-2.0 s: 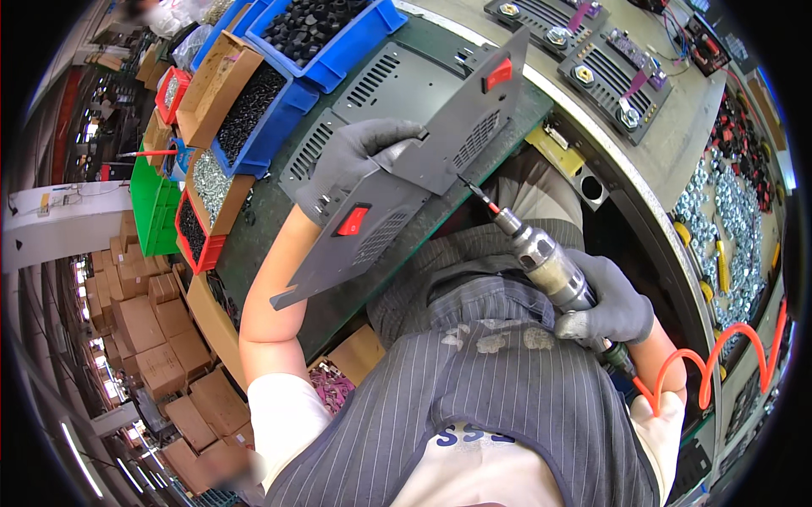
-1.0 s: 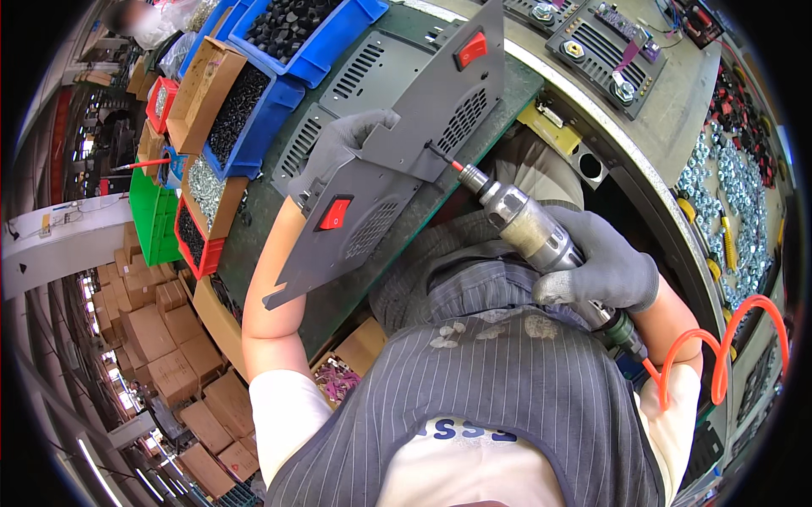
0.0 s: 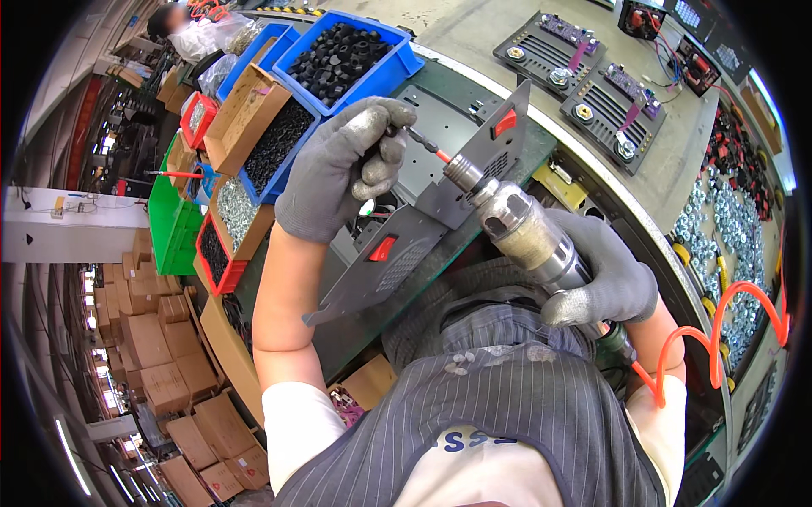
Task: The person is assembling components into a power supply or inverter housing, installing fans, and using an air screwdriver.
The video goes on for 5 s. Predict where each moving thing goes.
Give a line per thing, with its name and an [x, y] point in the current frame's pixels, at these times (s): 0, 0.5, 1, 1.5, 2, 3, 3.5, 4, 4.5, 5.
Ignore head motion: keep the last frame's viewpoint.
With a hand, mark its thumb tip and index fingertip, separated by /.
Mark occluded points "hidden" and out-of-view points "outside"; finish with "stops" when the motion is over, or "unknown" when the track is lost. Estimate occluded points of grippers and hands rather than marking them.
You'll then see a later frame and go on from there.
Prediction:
pneumatic screwdriver with orange hose: [530, 238] [533, 257] [544, 283] [534, 273] [568, 276] [541, 255] [578, 241] [570, 229] [556, 260] [550, 262]
grey L-shaped housing with red switch: [469, 155] [469, 155] [469, 164] [465, 161] [468, 160] [468, 160] [470, 163] [470, 161] [456, 143] [456, 143]
grey L-shaped housing with red switch: [381, 260] [381, 260] [381, 260] [381, 260] [381, 260] [381, 260] [381, 260] [381, 260] [381, 260] [405, 231]
left hand: [372, 111]/[408, 114] [418, 128]/[444, 115] [442, 194]/[449, 191] [437, 195]/[446, 193] [399, 121]/[419, 126] [468, 129]/[450, 140] [477, 157]/[487, 163] [480, 164]/[491, 163] [318, 236]/[333, 248] [371, 247]/[383, 254]
right hand: [550, 322]/[522, 240] [558, 338]/[528, 255] [547, 325]/[541, 286] [539, 306]/[528, 274] [578, 339]/[556, 277] [560, 326]/[533, 251] [583, 287]/[575, 242] [579, 265]/[561, 226] [563, 296]/[547, 261] [555, 296]/[544, 259]

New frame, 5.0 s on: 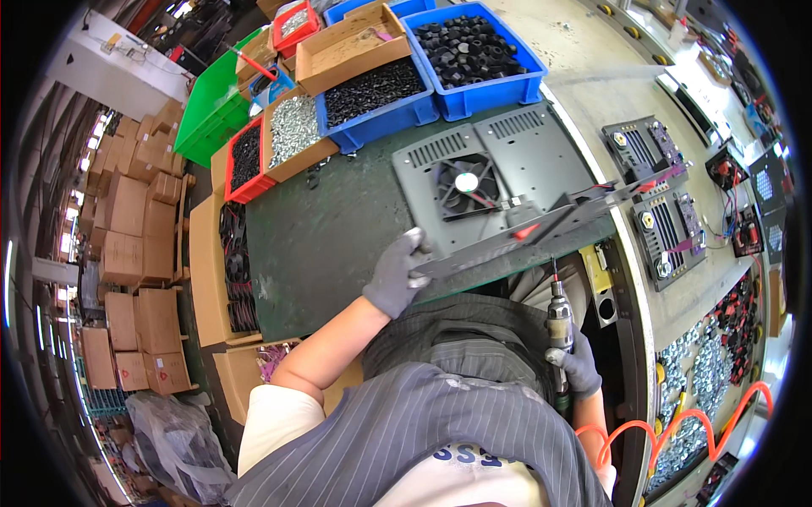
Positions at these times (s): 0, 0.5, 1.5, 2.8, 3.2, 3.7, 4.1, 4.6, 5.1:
pneumatic screwdriver with orange hose: [560, 327] [541, 348] [495, 359] [600, 364] [581, 352] [574, 340] [588, 352] [592, 341] [600, 336]
grey L-shaped housing with red switch: [469, 241] [492, 233] [492, 233] [492, 233] [492, 233] [505, 260] [520, 256] stops
black cooling fan: [466, 185] [466, 185] [466, 185] [479, 177] [472, 159] [498, 239] [498, 234] [506, 230] [507, 242]
left hand: [415, 235]/[424, 246] [410, 247]/[431, 241] [423, 278]/[453, 273] [465, 207]/[466, 200] [436, 138]/[457, 157] [506, 242]/[499, 249] [505, 232]/[505, 240] [510, 223]/[509, 234] [517, 231]/[508, 241]
right hand: [551, 358]/[553, 321] [540, 389]/[533, 341] [487, 406]/[488, 354] [599, 411]/[584, 357] [586, 391]/[569, 344] [570, 388]/[566, 344] [582, 388]/[580, 348] [588, 376]/[582, 340] [595, 376]/[589, 342]

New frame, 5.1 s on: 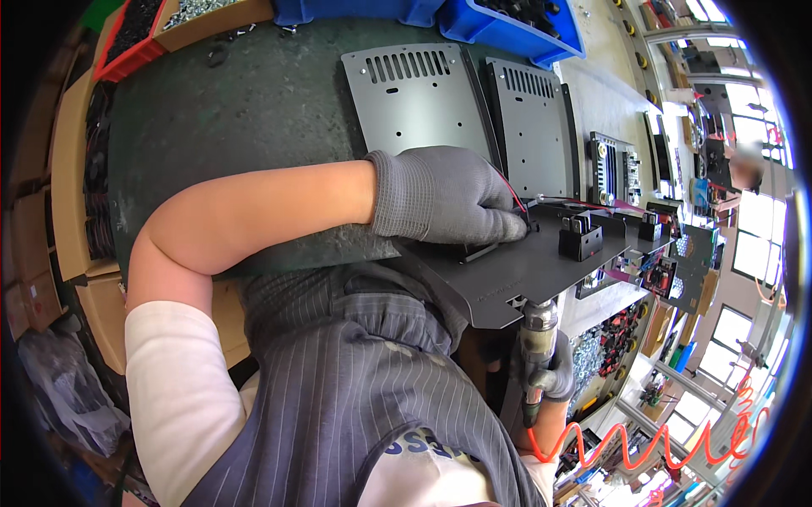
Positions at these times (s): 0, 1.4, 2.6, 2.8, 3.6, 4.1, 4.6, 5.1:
pneumatic screwdriver with orange hose: [538, 342] [453, 309] [433, 349] [441, 330] [424, 316] [421, 311] [412, 326] [406, 331]
grey L-shaped housing with red switch: [501, 253] [411, 153] [431, 152] [431, 152] [433, 150] [431, 149] [435, 164] [435, 164]
left hand: [518, 231]/[485, 225] [312, 183]/[332, 183] [387, 296]/[387, 272] [356, 239]/[342, 197] [374, 211]/[377, 173] [372, 210]/[378, 172] [288, 142]/[317, 141] [334, 207]/[366, 226]
right hand: [535, 386]/[519, 339] [438, 338]/[446, 302] [433, 399]/[418, 341] [431, 370]/[428, 325] [415, 354]/[416, 311] [409, 341]/[406, 299] [405, 372]/[405, 318] [397, 384]/[394, 326]

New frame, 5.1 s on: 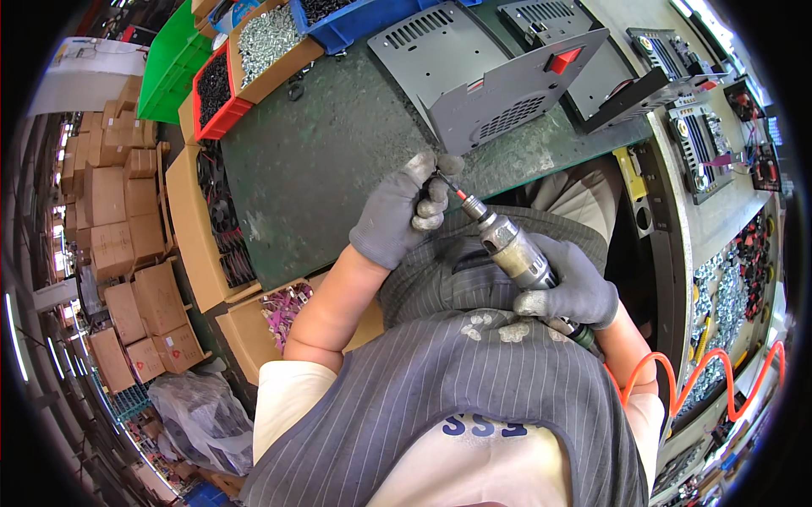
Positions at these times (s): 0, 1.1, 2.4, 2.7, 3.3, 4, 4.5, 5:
pneumatic screwdriver with orange hose: [520, 256] [610, 271] [640, 277] [637, 250] [640, 189] [619, 209] [707, 269] [692, 216]
left hand: [422, 157]/[457, 168] [429, 85]/[452, 84] [491, 174]/[513, 182] [496, 194]/[516, 205] [491, 107]/[491, 103] outside [381, 26]/[388, 8] [449, 161]/[449, 121]
right hand: [518, 312]/[510, 257] [563, 296]/[533, 248] [580, 329]/[552, 278] [577, 308]/[561, 264] [583, 237]/[569, 217] [574, 267]/[568, 238] [663, 291]/[657, 291] [666, 248]/[642, 245]

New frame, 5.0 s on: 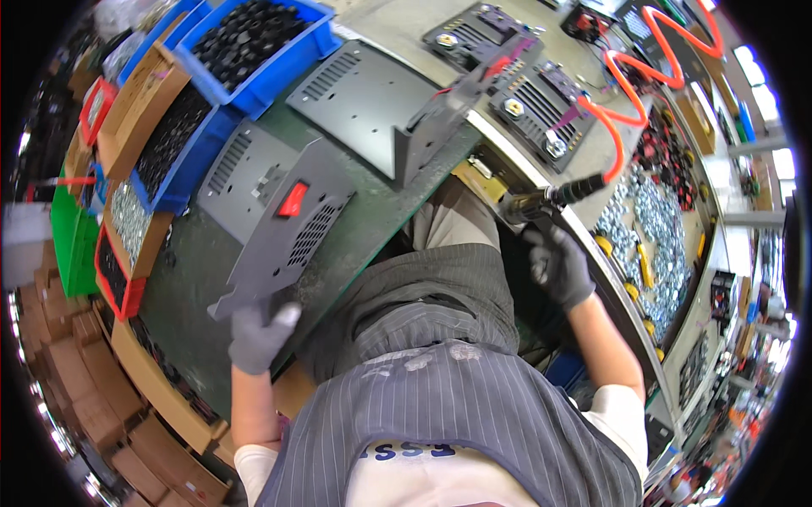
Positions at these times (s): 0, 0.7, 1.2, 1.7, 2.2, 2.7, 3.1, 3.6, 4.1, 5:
grey L-shaped housing with red switch: [412, 120] [430, 106] [270, 164] [316, 172] [316, 172] [316, 172] [316, 172] [316, 172] [316, 172] [324, 160]
grey L-shaped housing with red switch: [279, 222] [202, 365] [193, 369] [200, 340] [216, 325] [215, 319] [206, 324] [204, 340] [207, 332] [222, 328]
vented front panel with circuit board: [542, 114] [542, 114] [542, 114] [542, 114] [542, 109] [690, 196] [354, 126] [187, 236] [172, 239] [174, 227]
left hand: [287, 293]/[273, 257] [161, 377]/[163, 341] [221, 369]/[196, 354] [215, 354]/[192, 350] [217, 350]/[188, 338] [224, 329]/[191, 308] [223, 327]/[197, 315] [225, 329]/[164, 306] [236, 327]/[205, 323] [326, 169]/[318, 125]
right hand: [549, 229]/[524, 237] [495, 84]/[473, 79] [243, 170]/[233, 127] [626, 165]/[649, 115] [572, 142]/[568, 141] [711, 248]/[707, 229] [557, 93]/[551, 20] [221, 229]/[185, 199] [210, 253]/[203, 231] [520, 67]/[511, 78]

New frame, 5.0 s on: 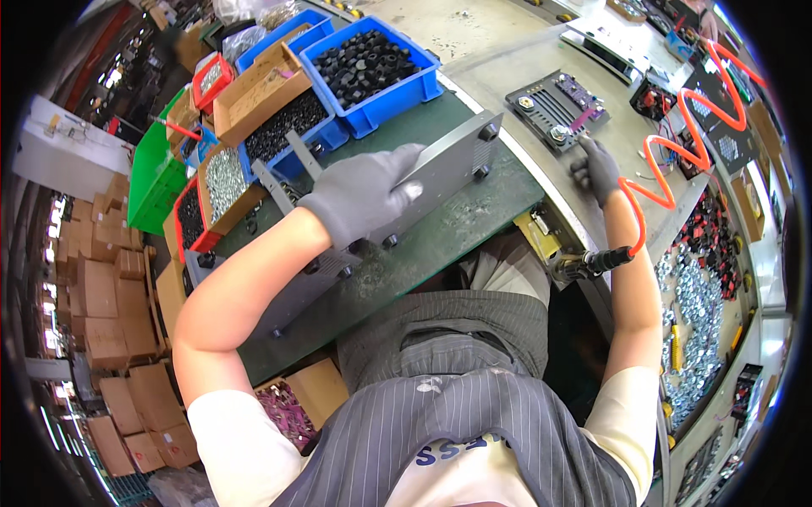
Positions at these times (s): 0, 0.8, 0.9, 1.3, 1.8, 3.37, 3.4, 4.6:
pneumatic screwdriver with orange hose: [586, 264] [586, 264] [586, 264] [586, 264] [586, 264] [605, 299] [607, 301] [533, 290]
grey L-shaped housing with red switch: [412, 184] [408, 190] [410, 188] [412, 195] [393, 198] stops
vented front panel with circuit board: [557, 110] [462, 110] [459, 109] [444, 102] stops
left hand: [415, 187]/[416, 154] [395, 208]/[388, 179] [394, 208]/[385, 183] [396, 207]/[383, 186] [181, 182]/[181, 162] [158, 215]/[163, 206] [154, 213]/[159, 203] [461, 214]/[477, 220]
right hand: [587, 138]/[580, 148] [472, 106]/[468, 88] [464, 107]/[454, 81] [458, 113]/[449, 95] [573, 172]/[566, 173] [605, 318]/[592, 288] [608, 325]/[596, 293] [533, 340]/[515, 295]

